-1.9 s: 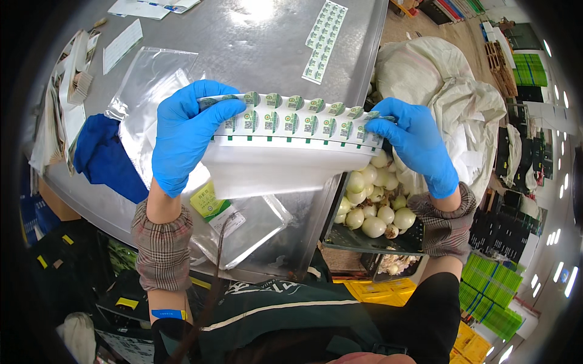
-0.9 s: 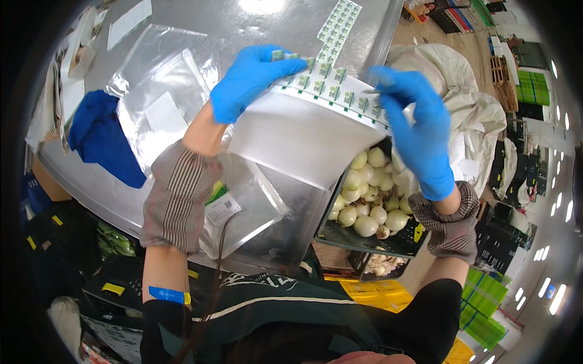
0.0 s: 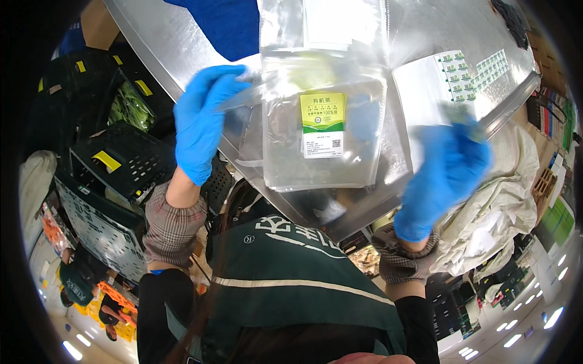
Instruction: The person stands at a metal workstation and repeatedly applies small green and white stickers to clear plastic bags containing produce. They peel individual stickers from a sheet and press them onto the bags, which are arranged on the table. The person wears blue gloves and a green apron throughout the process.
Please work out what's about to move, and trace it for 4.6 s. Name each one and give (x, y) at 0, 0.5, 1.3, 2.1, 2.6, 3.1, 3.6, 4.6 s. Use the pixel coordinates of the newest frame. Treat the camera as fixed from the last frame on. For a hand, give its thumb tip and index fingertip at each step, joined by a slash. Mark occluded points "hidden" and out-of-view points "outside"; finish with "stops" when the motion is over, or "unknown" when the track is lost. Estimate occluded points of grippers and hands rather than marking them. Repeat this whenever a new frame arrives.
large white sticker sheet: (433, 96) (433, 96) (433, 96) (432, 104) (463, 115) (491, 145) (461, 145) (446, 119)
clear labelled plastic bag: (322, 129) (314, 76) hidden hidden hidden hidden hidden hidden
clear labelled plastic bag: hidden hidden hidden (317, 103) (326, 10) stops
clear labelled plastic bag: hidden hidden hidden (319, 144) (319, 144) (319, 144) (319, 144) (323, 128)
left hand: (243, 98)/(255, 93) (252, 105)/(256, 95) (283, 142)/(288, 132) (253, 102)/(258, 97) (469, 87)/(467, 63) (500, 82)/(488, 80) (468, 56)/(474, 74) (282, 139)/(288, 131)
right hand: (410, 126)/(445, 106) (407, 126)/(436, 114) (359, 115)/(365, 113) (430, 108)/(437, 107) (483, 129)/(481, 122) (523, 144)/(529, 138) (487, 89)/(489, 63) (370, 123)/(386, 96)

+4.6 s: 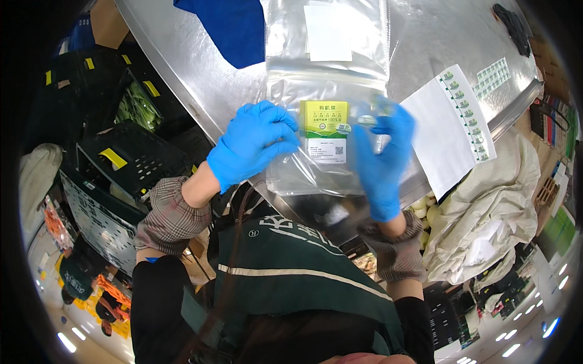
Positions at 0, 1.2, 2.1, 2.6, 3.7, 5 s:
large white sticker sheet: (444, 127) (444, 127) (444, 127) (441, 132) (470, 180) (457, 152)
left hand: (285, 144)/(291, 136) (258, 105)/(262, 104) (285, 150)/(290, 138) (287, 131)/(289, 123) (456, 87)/(482, 64) (497, 121)/(488, 109)
right hand: (370, 131)/(385, 105) (392, 138)/(405, 130) (355, 131)/(369, 139) (485, 144)/(494, 133) (508, 196)/(510, 189) (513, 185)/(526, 157)

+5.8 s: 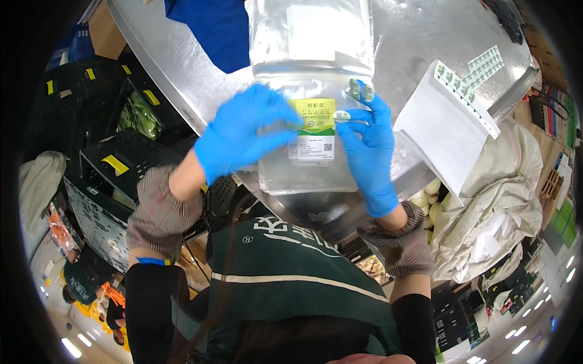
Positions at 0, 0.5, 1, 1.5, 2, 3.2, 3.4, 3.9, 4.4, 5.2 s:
large white sticker sheet: (445, 127) (445, 127) (445, 127) (445, 127) (445, 127) (429, 130) (435, 134) (437, 181) (433, 164) (411, 183)
clear labelled plastic bag: (312, 135) (304, 54) hidden hidden hidden hidden hidden hidden hidden hidden
clear labelled plastic bag: hidden (308, 133) (307, 57) hidden hidden hidden hidden hidden hidden hidden
clear labelled plastic bag: hidden hidden (311, 135) (297, 82) (305, 43) hidden hidden hidden hidden hidden
clear labelled plastic bag: hidden hidden hidden (311, 136) (312, 132) (309, 40) hidden hidden hidden hidden
clear labelled plastic bag: hidden hidden hidden hidden hidden (308, 108) (310, 28) stops
left hand: (288, 133)/(299, 117) (225, 98)/(229, 91) (224, 104)/(226, 95) (232, 100)/(239, 96) (277, 142)/(274, 136) (257, 107)/(262, 105) (214, 14)/outside (469, 129)/(468, 129) (461, 101)/(454, 105) (471, 108)/(464, 130)
right hand: (341, 125)/(356, 89) (366, 127)/(389, 101) (360, 130)/(378, 113) (371, 128)/(373, 122) (374, 119)/(379, 115) (454, 89)/(457, 89) (467, 115)/(476, 103) (493, 178)/(493, 174) (482, 128)/(489, 108) (477, 143)/(503, 111)

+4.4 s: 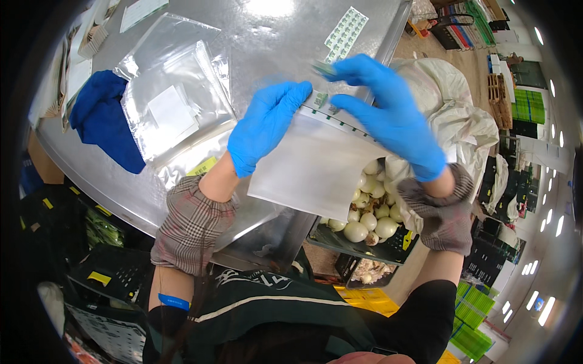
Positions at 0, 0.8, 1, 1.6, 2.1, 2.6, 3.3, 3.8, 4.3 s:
large white sticker sheet: (314, 159) (284, 191) (287, 202) (111, 267) hidden hidden hidden hidden hidden
left hand: (306, 89)/(312, 94) (298, 93)/(307, 116) (282, 94)/(301, 117) (78, 298)/(76, 290) (206, 216)/(204, 205) (204, 205)/(199, 202) (202, 212)/(200, 204) (203, 215)/(202, 206) (193, 213)/(191, 205)
right hand: (337, 97)/(329, 76) (325, 118)/(309, 75) (322, 122)/(286, 88) (240, 156)/(240, 99) (237, 171)/(219, 149) (236, 167)/(223, 137) (239, 171)/(232, 153) (239, 172)/(237, 150) (239, 175)/(242, 166)

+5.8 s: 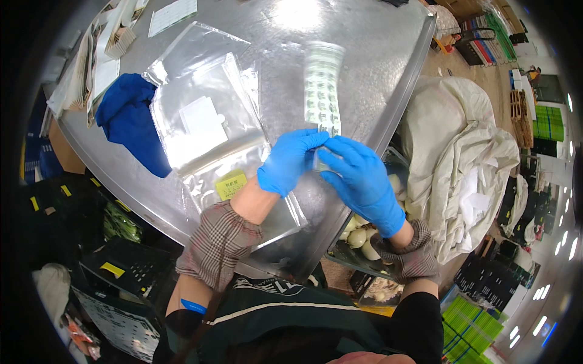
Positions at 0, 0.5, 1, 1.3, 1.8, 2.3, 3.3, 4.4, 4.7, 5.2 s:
narrow green sticker strip: (322, 96) (370, 158) (359, 192) (352, 170) (348, 171) (339, 158) (321, 136) stops
left hand: (323, 132)/(330, 136) (367, 171)/(374, 141) (368, 148)/(376, 125) (357, 148)/(361, 135) (353, 164)/(355, 154) (358, 143)/(356, 133) (219, 216)/(221, 202) (182, 194)/(184, 190) (227, 227)/(226, 216) (222, 223)/(224, 214)
right hand: (328, 168)/(324, 152) (389, 185)/(385, 171) (383, 168)/(401, 144) (370, 174)/(374, 159) (385, 159)/(398, 150) (386, 148)/(403, 92) (259, 186)/(258, 161) (274, 179)/(277, 172) (265, 187)/(266, 178) (260, 193)/(273, 194)

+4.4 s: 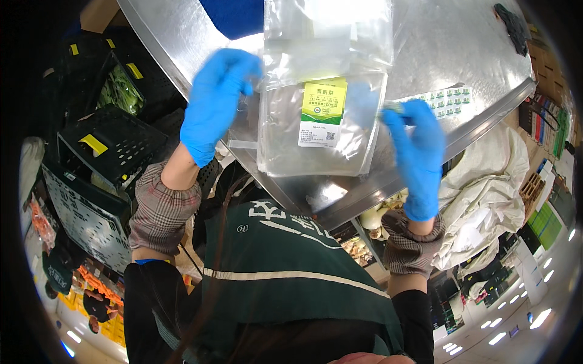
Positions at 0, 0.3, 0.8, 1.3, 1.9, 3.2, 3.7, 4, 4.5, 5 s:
narrow green sticker strip: (435, 104) (435, 104) (435, 104) (421, 106) (460, 128) (458, 132) (449, 114) (440, 102) stops
clear labelled plastic bag: hidden hidden hidden (336, 126) (336, 126) (336, 126) (336, 126) (336, 126) (327, 36) hidden
clear labelled plastic bag: hidden hidden hidden hidden hidden hidden hidden hidden (325, 115) (330, 39)
left hand: (252, 67)/(255, 64) (281, 134)/(291, 120) (282, 127)/(291, 118) outside (465, 120)/(462, 114) (471, 127)/(467, 123) (472, 114)/(464, 89) (303, 106)/(313, 93) (250, 77)/(260, 67) (251, 84)/(260, 79)
right hand: (385, 116)/(391, 111) (347, 113)/(357, 105) (341, 116)/(355, 125) (459, 104)/(474, 98) (472, 132)/(477, 130) (484, 131)/(503, 109) (505, 134)/(521, 123) (356, 114)/(378, 81) (401, 114)/(428, 98) (390, 114)/(416, 107)

